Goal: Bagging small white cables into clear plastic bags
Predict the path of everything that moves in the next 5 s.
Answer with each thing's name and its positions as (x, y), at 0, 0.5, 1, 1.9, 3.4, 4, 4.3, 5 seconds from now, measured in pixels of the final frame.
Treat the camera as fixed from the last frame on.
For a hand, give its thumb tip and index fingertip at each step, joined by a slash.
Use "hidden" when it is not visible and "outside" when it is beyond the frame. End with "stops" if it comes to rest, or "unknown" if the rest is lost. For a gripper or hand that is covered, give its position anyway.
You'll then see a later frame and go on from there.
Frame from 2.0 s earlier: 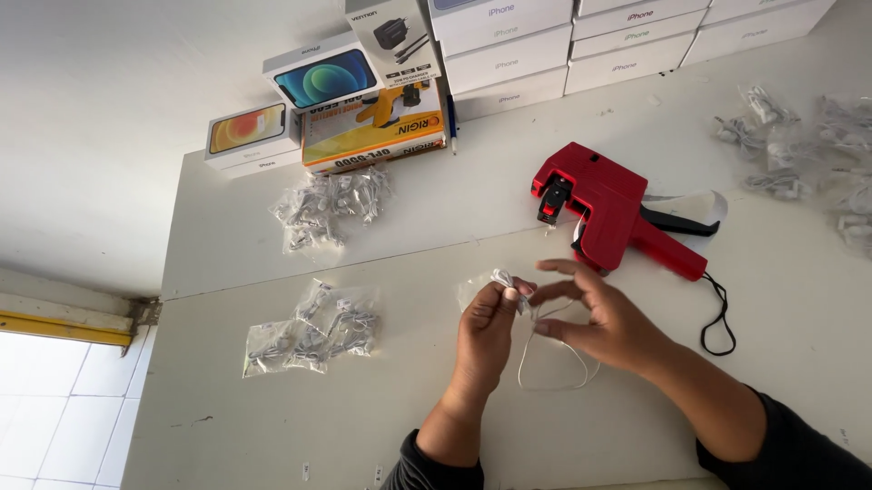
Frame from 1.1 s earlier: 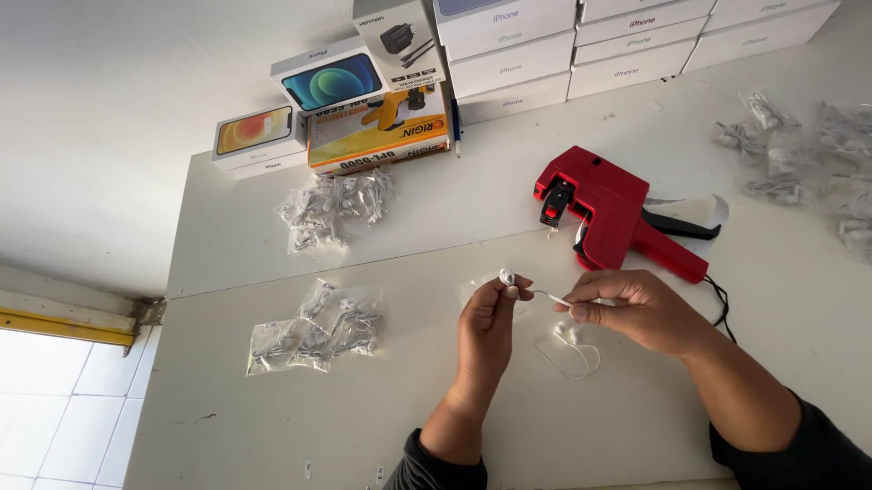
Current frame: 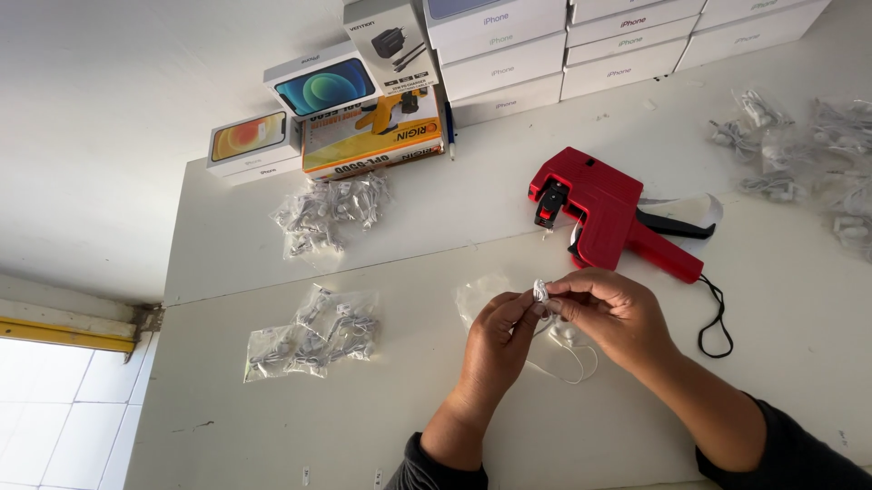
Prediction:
white earphone cable: (541, 294) (533, 296) (513, 286) (465, 275) (548, 299) (560, 312) (565, 321) (561, 313)
left hand: (539, 305)/(541, 299) (536, 308)/(539, 312) (520, 292)/(527, 294) (468, 279)/(486, 280) (553, 307)/(549, 320) (556, 320)/(557, 328) (559, 328)/(559, 340) (550, 322)/(556, 302)
right hand: (549, 304)/(548, 291) (549, 306)/(539, 287) (536, 325)/(539, 278) (566, 303)/(562, 276) (555, 310)/(560, 301) (556, 320)/(553, 299) (568, 326)/(558, 312) (565, 305)/(559, 297)

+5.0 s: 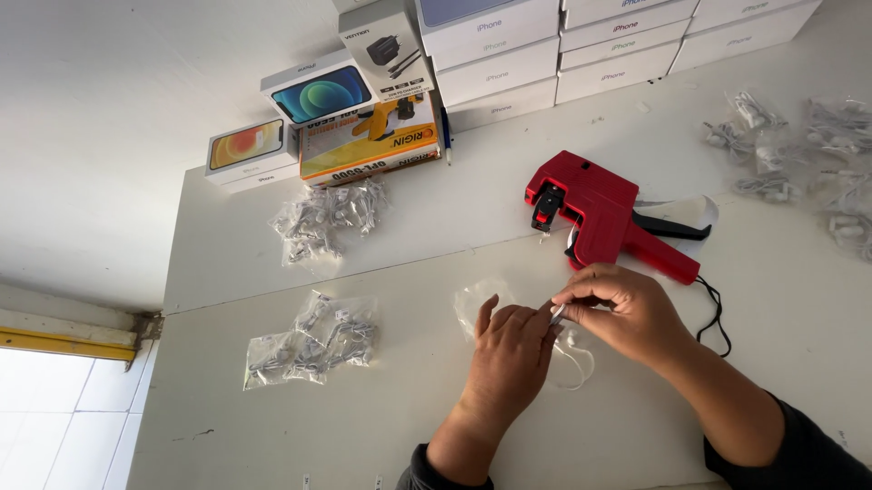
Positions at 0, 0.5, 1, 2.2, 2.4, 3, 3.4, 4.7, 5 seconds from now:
white earphone cable: (559, 316) (554, 316) (560, 321) (510, 292) (539, 303) (543, 304) (543, 308) (502, 299) (499, 292)
left hand: (548, 326)/(553, 306) (550, 327)/(558, 353) (550, 334)/(557, 353) (519, 300)/(535, 307) (542, 317)/(536, 331) (542, 321)/(542, 328) (547, 327)/(548, 323) (506, 312)/(525, 329) (506, 303)/(525, 321)
right hand: (563, 308)/(556, 301) (575, 328)/(558, 291) (560, 326)/(549, 312) (566, 312)/(555, 306) (568, 310)/(562, 301) (558, 313)/(556, 301) (553, 314)/(557, 306) (537, 350)/(521, 289) (525, 355)/(519, 328)

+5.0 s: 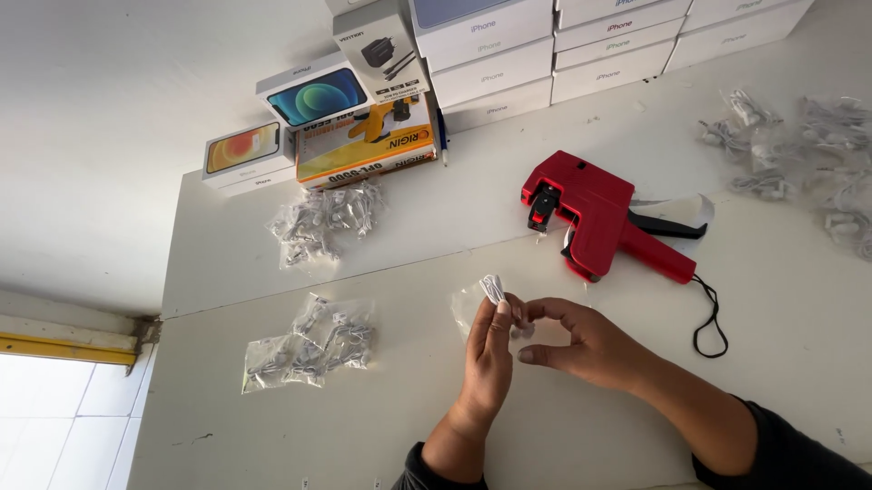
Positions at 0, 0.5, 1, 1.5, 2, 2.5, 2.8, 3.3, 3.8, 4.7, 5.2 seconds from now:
white earphone cable: (495, 293) (562, 320) (557, 318) (502, 288) (544, 303) (553, 313) (561, 333) (573, 341) (558, 316) (534, 302) (547, 303)
white twist tie: (586, 286) (577, 294) (570, 300) (564, 305) (534, 298) (545, 317) (558, 343) (563, 352) (549, 331) (531, 318) (541, 319)
left hand: (502, 304)/(521, 321) (556, 334)/(563, 343) (545, 322)/(541, 335) (501, 301)/(509, 324) (535, 320)/(537, 351) (544, 327)/(546, 358) (552, 345)/(557, 379) (561, 355)/(557, 389) (545, 334)/(545, 368) (526, 320)/(532, 339) (526, 320)/(530, 319)
right hand: (521, 355)/(515, 328) (556, 327)/(552, 318) (555, 306)/(555, 305) (579, 311)/(584, 322) (554, 306)/(541, 304) (559, 325)/(532, 319) (585, 340)/(567, 350) (573, 359)/(554, 344) (551, 328)/(544, 329) (554, 319)/(552, 305) (550, 323)/(546, 321)

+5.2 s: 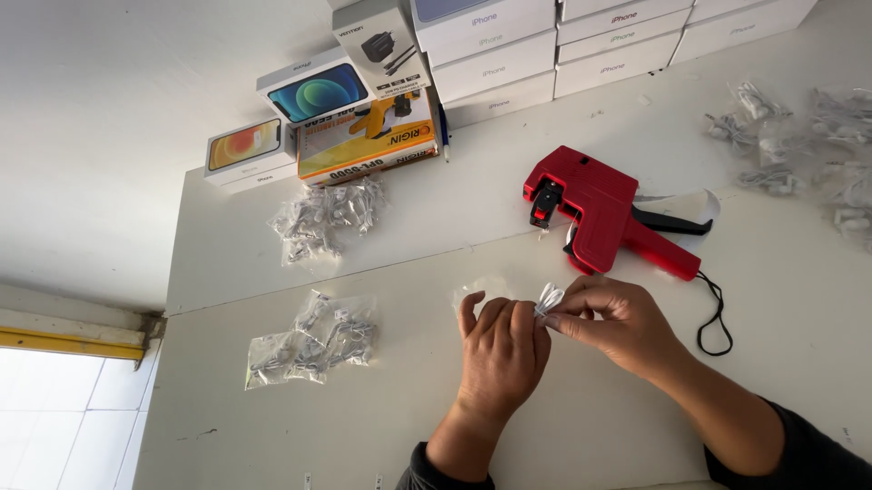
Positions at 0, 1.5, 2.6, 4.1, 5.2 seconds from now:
white earphone cable: (548, 301) (539, 300) (530, 295) (544, 309) (547, 331)
small clear plastic bag: (478, 293) (478, 293) (478, 293) (488, 284) (525, 332)
left hand: (526, 318)/(530, 317) (529, 318)/(529, 333) (532, 316)/(530, 344) (492, 284)/(482, 277) (520, 287)/(522, 286)
right hand: (550, 321)/(547, 318) (551, 316)/(546, 307) (558, 304)/(554, 290) (543, 305)/(536, 277) (537, 290)/(531, 291)

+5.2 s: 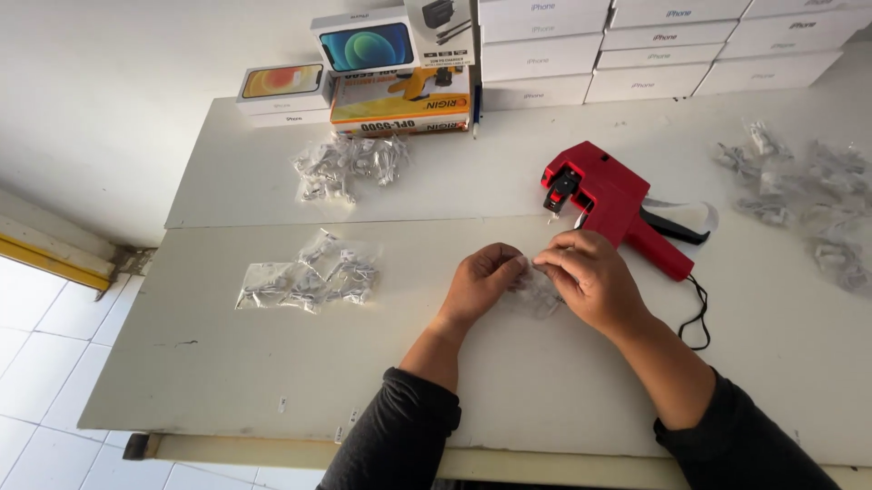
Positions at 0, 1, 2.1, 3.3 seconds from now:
small clear plastic bag: (533, 282) (567, 237) (546, 267) (556, 278)
left hand: (524, 259)/(525, 261) (544, 280)/(535, 250) (539, 284)/(508, 216) (542, 277)/(538, 246)
right hand: (543, 260)/(538, 259) (595, 246)/(613, 216) (575, 267)/(568, 258) (585, 248)/(572, 267)

